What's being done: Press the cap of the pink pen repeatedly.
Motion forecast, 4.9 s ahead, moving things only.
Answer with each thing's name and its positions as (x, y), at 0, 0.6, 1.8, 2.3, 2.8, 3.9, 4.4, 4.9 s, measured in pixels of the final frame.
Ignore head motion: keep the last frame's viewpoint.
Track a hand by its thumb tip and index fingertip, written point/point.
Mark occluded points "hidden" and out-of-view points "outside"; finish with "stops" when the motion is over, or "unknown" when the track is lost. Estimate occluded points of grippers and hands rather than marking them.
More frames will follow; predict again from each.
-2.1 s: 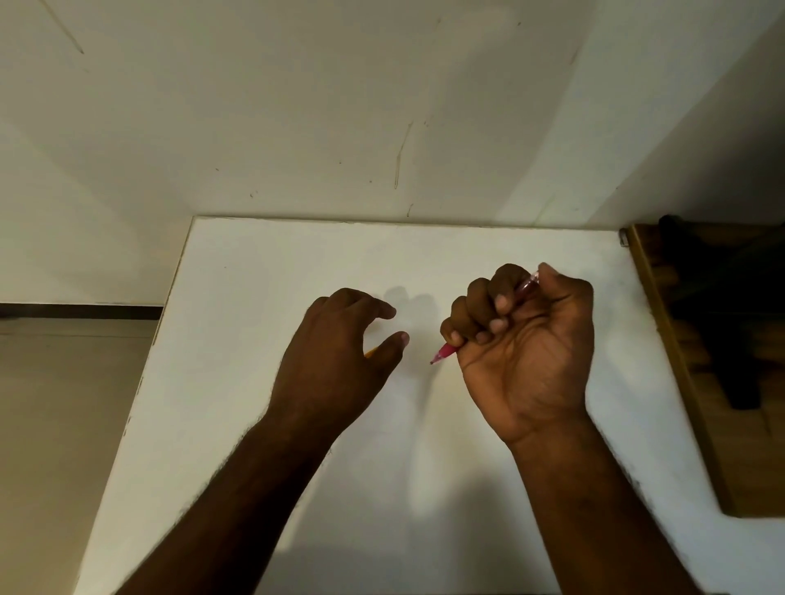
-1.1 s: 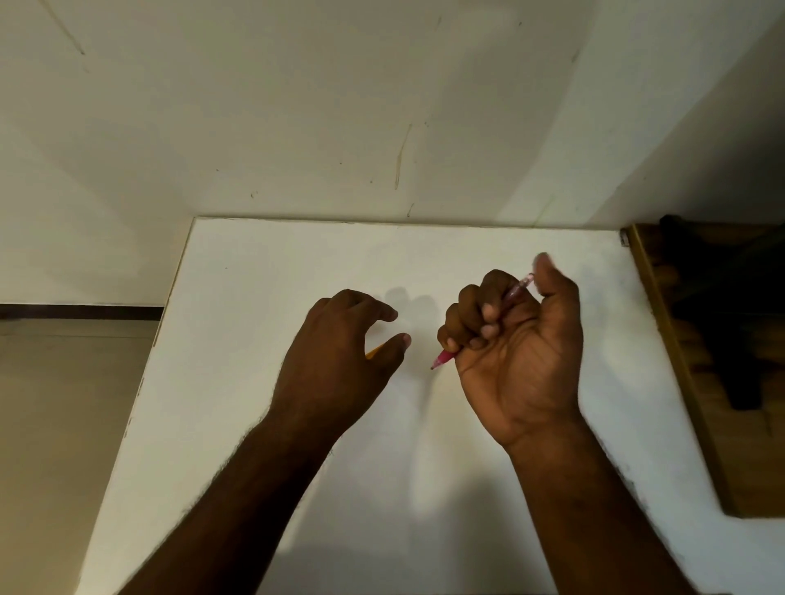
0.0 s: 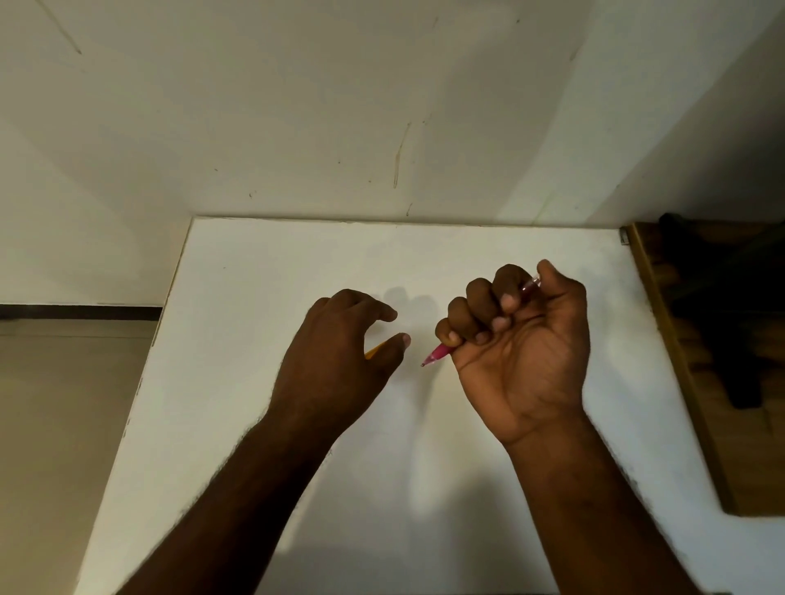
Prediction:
pink pen: (483, 320) (493, 315) (498, 293) (469, 313) (464, 317) (472, 323) (479, 310) (483, 305)
right hand: (530, 265)/(502, 312) (553, 259)/(516, 307) (522, 261)/(497, 255) (503, 265)/(464, 319) (484, 273)/(456, 331) (506, 269)/(475, 331) (511, 259)/(470, 285) (545, 249)/(484, 300)

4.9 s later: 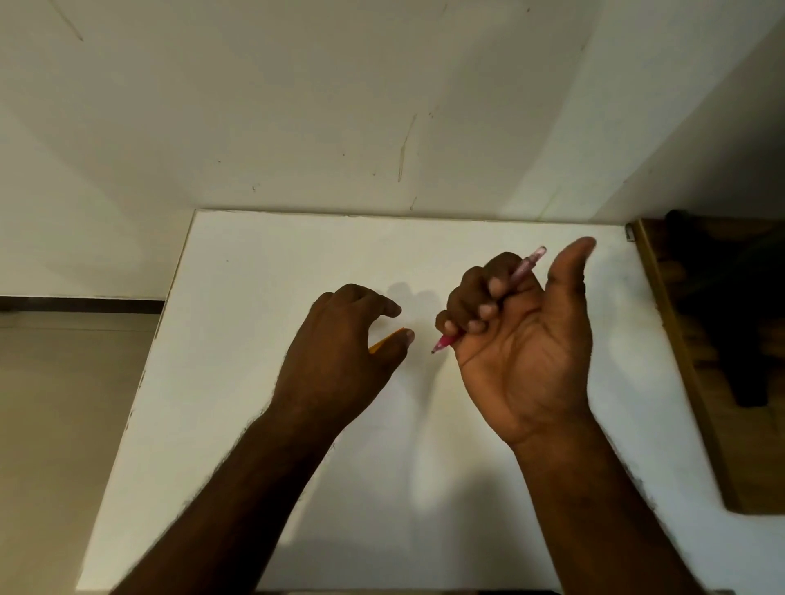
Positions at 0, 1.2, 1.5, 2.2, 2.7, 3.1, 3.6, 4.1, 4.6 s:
pink pen: (489, 299) (489, 317) (492, 315) (498, 315) (502, 313) (502, 313) stops
right hand: (553, 243)/(490, 294) (547, 265)/(516, 303) (548, 266)/(518, 302) (558, 259)/(521, 304) (562, 263)/(525, 304) (561, 264)/(524, 305) (565, 267)/(527, 305) (569, 267)/(530, 302) (572, 268)/(531, 305)

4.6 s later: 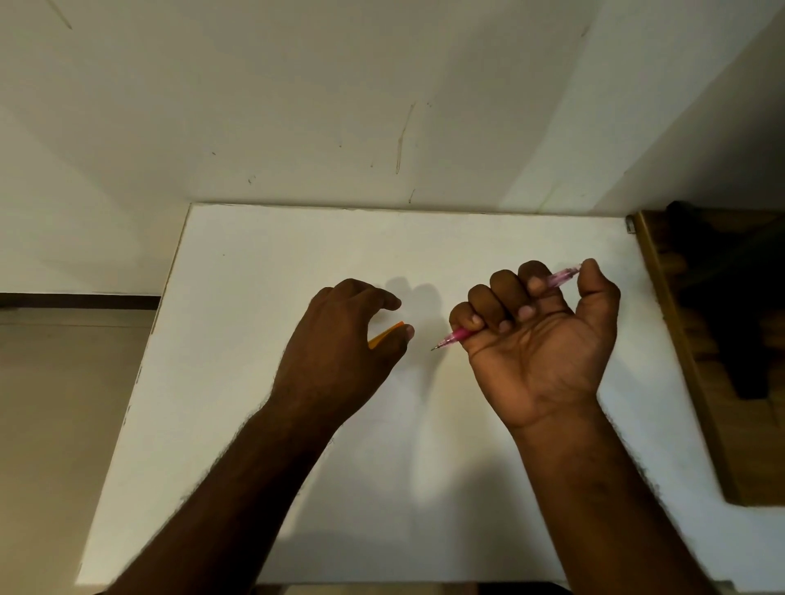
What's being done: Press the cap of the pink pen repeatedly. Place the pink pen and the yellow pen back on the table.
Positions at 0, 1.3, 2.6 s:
pink pen: (508, 308) (510, 308) (459, 329)
left hand: (408, 325)/(396, 299) (429, 347)/(405, 304) (383, 342)/(370, 320)
right hand: (573, 260)/(531, 297) (576, 262)/(542, 297) (440, 305)/(437, 293)

